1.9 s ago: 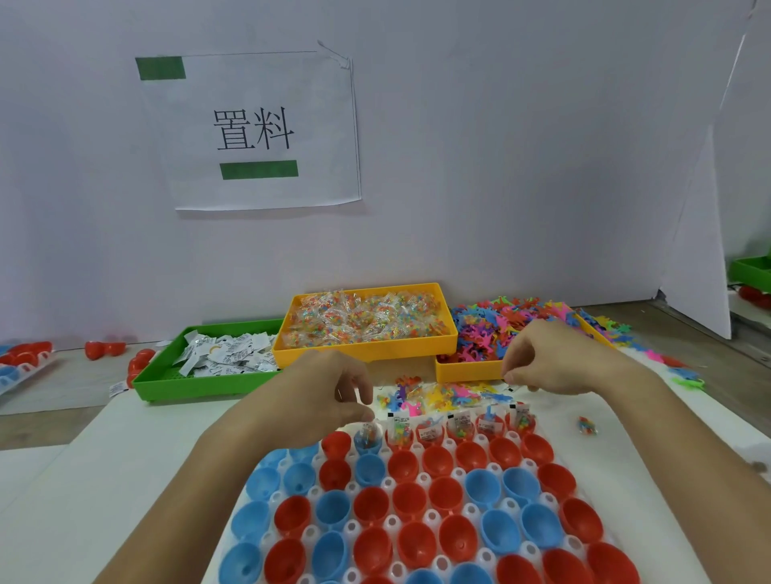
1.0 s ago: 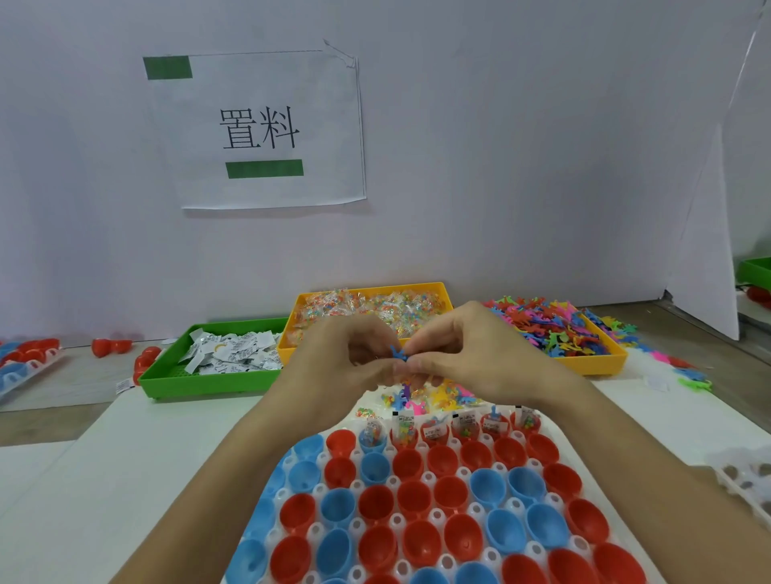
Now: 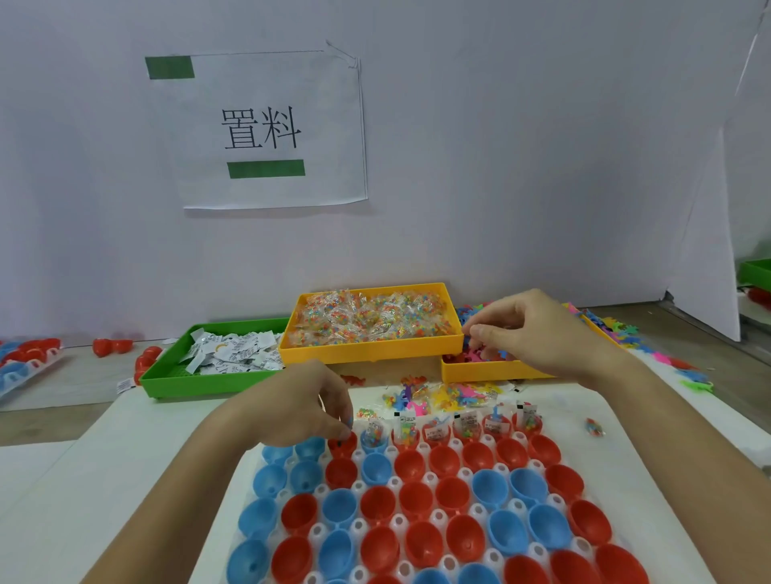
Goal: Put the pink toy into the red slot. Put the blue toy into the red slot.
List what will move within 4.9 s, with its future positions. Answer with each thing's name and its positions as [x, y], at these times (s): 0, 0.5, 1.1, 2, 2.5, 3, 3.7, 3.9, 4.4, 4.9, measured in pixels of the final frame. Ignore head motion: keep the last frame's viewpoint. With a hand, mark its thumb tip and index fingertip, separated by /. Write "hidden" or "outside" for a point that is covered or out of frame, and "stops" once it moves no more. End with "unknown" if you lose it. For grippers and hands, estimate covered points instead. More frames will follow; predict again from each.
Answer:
dark blue plastic toy: [347, 427] [342, 444] stops
clear packet of colorful bits: [594, 426] [594, 426] [594, 426] [594, 426] [566, 394] [538, 362] [407, 364] [385, 349] [381, 351] [372, 355]
left hand: [353, 430]/[351, 427] [352, 432]/[352, 426] [361, 413]/[357, 405] [370, 399]/[368, 403] [368, 394]/[366, 400] [369, 388]/[371, 394] [400, 362]/[396, 361] [391, 357]/[386, 355] [385, 356]/[379, 352] [371, 354]/[367, 350]
right hand: [471, 326]/[463, 332] [514, 371]/[509, 387] [511, 397]/[504, 400] [542, 421]/[542, 427] [577, 426]/[596, 425] [538, 366]/[528, 365] [434, 358]/[426, 351] [495, 365]/[493, 372] [553, 421]/[571, 421] [558, 426]/[575, 415]

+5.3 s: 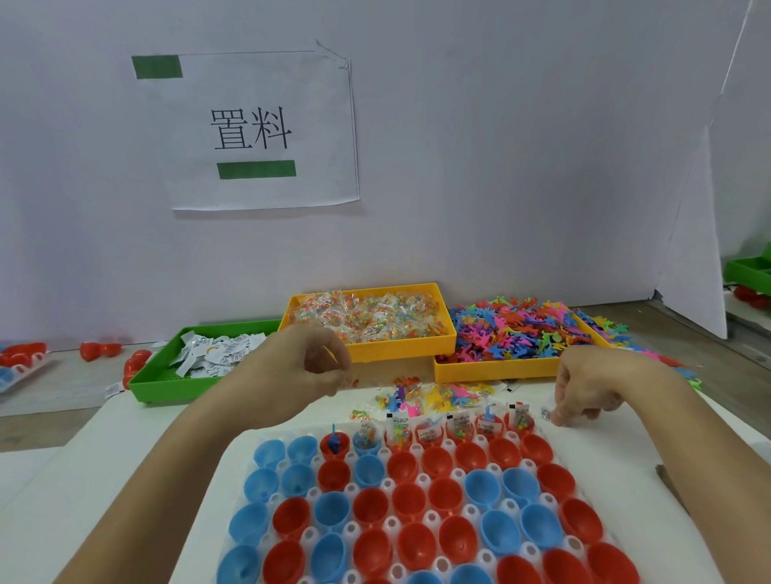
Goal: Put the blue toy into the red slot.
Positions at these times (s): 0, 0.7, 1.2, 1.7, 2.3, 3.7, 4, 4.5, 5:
clear packet of colorful bits: [346, 377] [338, 432] [344, 391] [348, 372] [335, 426] [333, 445] [333, 445] [333, 445] hidden
white printed sachet: [548, 414] [549, 414] [549, 412] [530, 386] [489, 354] [397, 392] [372, 405] [334, 424] [336, 434]
left hand: [348, 376]/[352, 373] [349, 429]/[341, 420] [343, 394]/[350, 389] [338, 368]/[348, 368] [330, 424]/[336, 419] [394, 402]/[388, 384] [404, 395]/[402, 390] [332, 416]/[348, 416] [331, 427]/[347, 415]
right hand: [553, 422]/[565, 411] [551, 422]/[561, 410] [553, 417]/[561, 414] [534, 394]/[541, 393] [478, 363]/[487, 355] [395, 399]/[384, 355] [393, 404]/[371, 345] [413, 360]/[398, 327] [436, 333]/[427, 317]

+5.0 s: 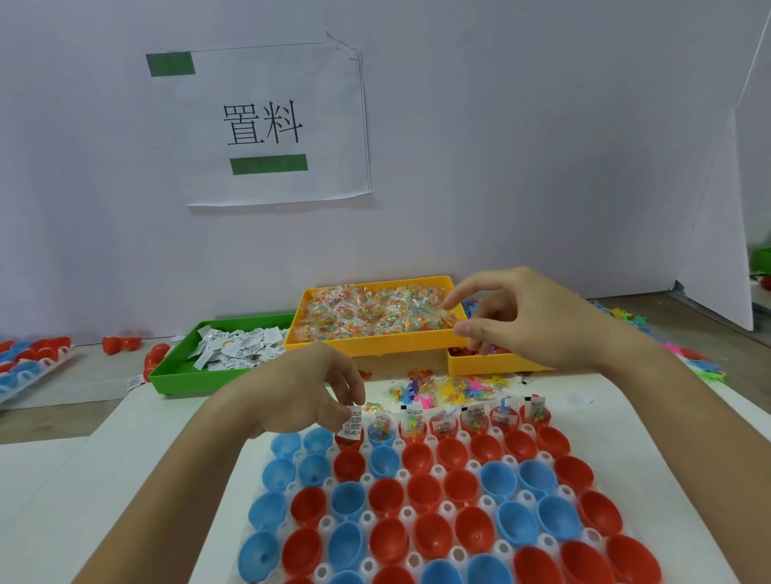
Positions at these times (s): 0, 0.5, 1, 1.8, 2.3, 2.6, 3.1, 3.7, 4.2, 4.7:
pink plastic toy: [475, 384] [475, 384] [475, 384] [475, 384] [467, 371] [462, 363] [454, 351] [407, 350] [322, 373] [306, 433]
left hand: [346, 418]/[361, 407] [350, 423]/[359, 412] [352, 424]/[353, 424] [359, 438]/[350, 412] [361, 356]/[354, 366] [365, 358]/[360, 366] [387, 355]/[391, 361] [401, 349]/[392, 351] [328, 374]/[322, 371] [316, 425]/[323, 404]
right hand: [450, 325]/[441, 309] [454, 322]/[446, 313] [458, 320]/[450, 313] [526, 345]/[529, 356] [453, 344]/[467, 392] [455, 351]/[504, 386] [454, 353]/[449, 336] [402, 344]/[408, 325] [444, 304]/[437, 304] [466, 316]/[457, 323]

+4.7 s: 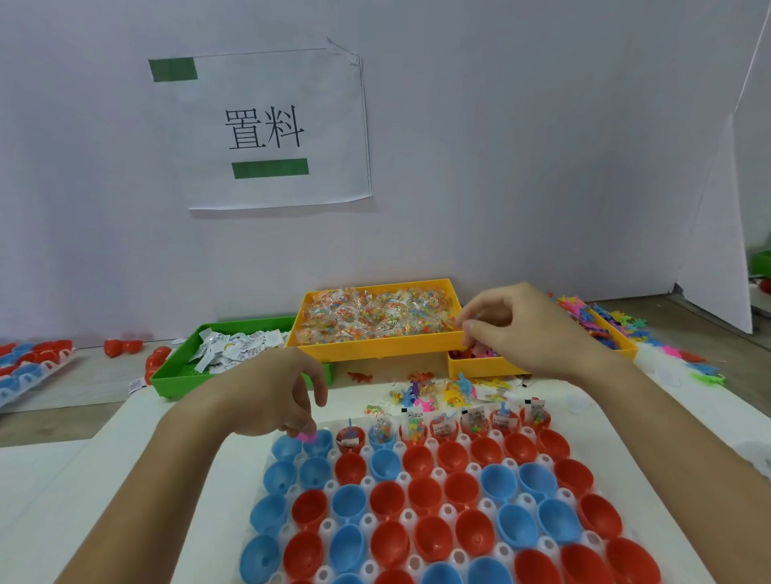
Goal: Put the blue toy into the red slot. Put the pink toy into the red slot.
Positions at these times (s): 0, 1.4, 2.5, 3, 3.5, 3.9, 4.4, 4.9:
pink plastic toy: [307, 436] [319, 440] stops
clear packet of colorful bits: hidden hidden [423, 354] [416, 348] [370, 354] [325, 412] [319, 442] [318, 443]
left hand: [317, 428]/[324, 407] [331, 427]/[334, 403] [428, 365]/[435, 352] [408, 360]/[422, 345] [362, 364]/[364, 356] [308, 406]/[324, 410] [319, 435]/[330, 425] [324, 436]/[327, 422]
right hand: [466, 319]/[457, 326] [472, 349]/[485, 396] [423, 364]/[419, 324] [427, 338]/[417, 333] [431, 325]/[419, 329] [451, 324]/[436, 326] [501, 365]/[498, 373] [447, 361]/[462, 397]

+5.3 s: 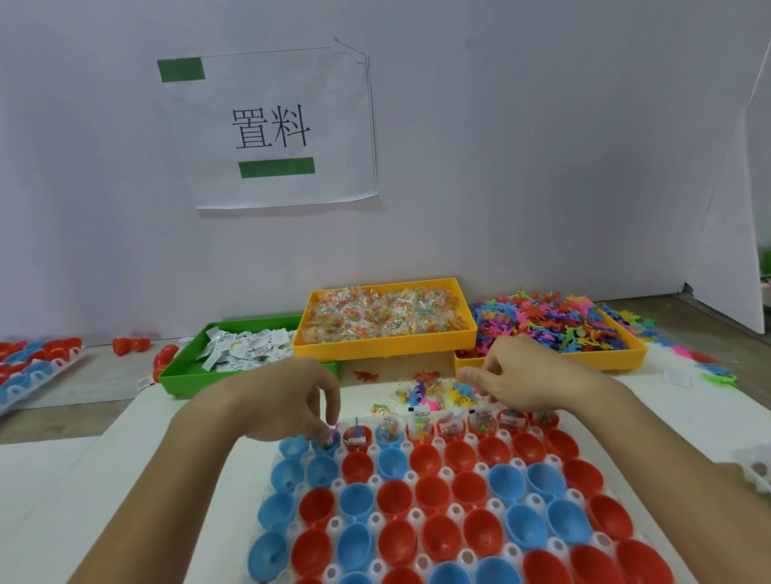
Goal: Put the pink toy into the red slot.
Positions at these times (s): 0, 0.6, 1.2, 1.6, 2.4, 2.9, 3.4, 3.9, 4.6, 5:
white printed sachet: hidden [460, 363] [400, 363] [327, 430] [324, 439] stops
light blue plastic toy: [465, 390] [465, 390] [465, 390] [465, 390] [465, 390] [465, 390] [465, 390] [465, 390] [449, 362] [440, 346]
left hand: [334, 431]/[335, 424] [356, 379]/[353, 371] [399, 368]/[400, 355] [329, 420]/[327, 422] [322, 435]/[327, 430] [316, 441]/[322, 436] [327, 434]/[327, 434] [329, 437]/[324, 426] [331, 381]/[328, 379] [396, 343]/[399, 340]
right hand: [456, 368]/[502, 397] [453, 353]/[443, 352] [403, 369]/[393, 320] [428, 336]/[413, 309] [440, 327]/[428, 308] [443, 325]/[430, 308] [462, 312]/[450, 298] [494, 317]/[489, 334] [444, 361]/[489, 399] [440, 360]/[439, 337]

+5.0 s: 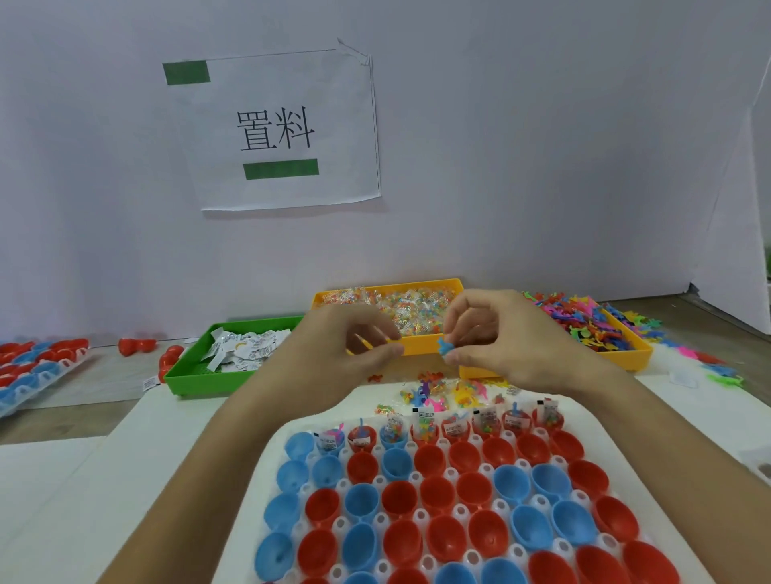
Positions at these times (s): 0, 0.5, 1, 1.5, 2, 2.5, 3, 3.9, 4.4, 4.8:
light blue plastic toy: [445, 347] [361, 381] [301, 436] stops
clear packet of colorful bits: hidden hidden hidden hidden [460, 351] [418, 341] [350, 361] [297, 404] [299, 423] [299, 435]
left hand: [401, 343]/[404, 340] [367, 370]/[362, 373] [307, 422]/[304, 426] [315, 426]/[313, 425] [363, 359]/[354, 371] [417, 349]/[415, 341] [345, 365]/[350, 361] [297, 388]/[309, 406] [309, 409]/[311, 422] [308, 422]/[307, 414]
right hand: [444, 361]/[443, 337] [435, 342]/[437, 361] [451, 343]/[452, 402] [448, 347]/[469, 394] [458, 347]/[457, 352] [424, 348]/[419, 329] [438, 324]/[427, 326] [447, 321]/[437, 328] [450, 324]/[438, 330] [459, 324]/[446, 328]

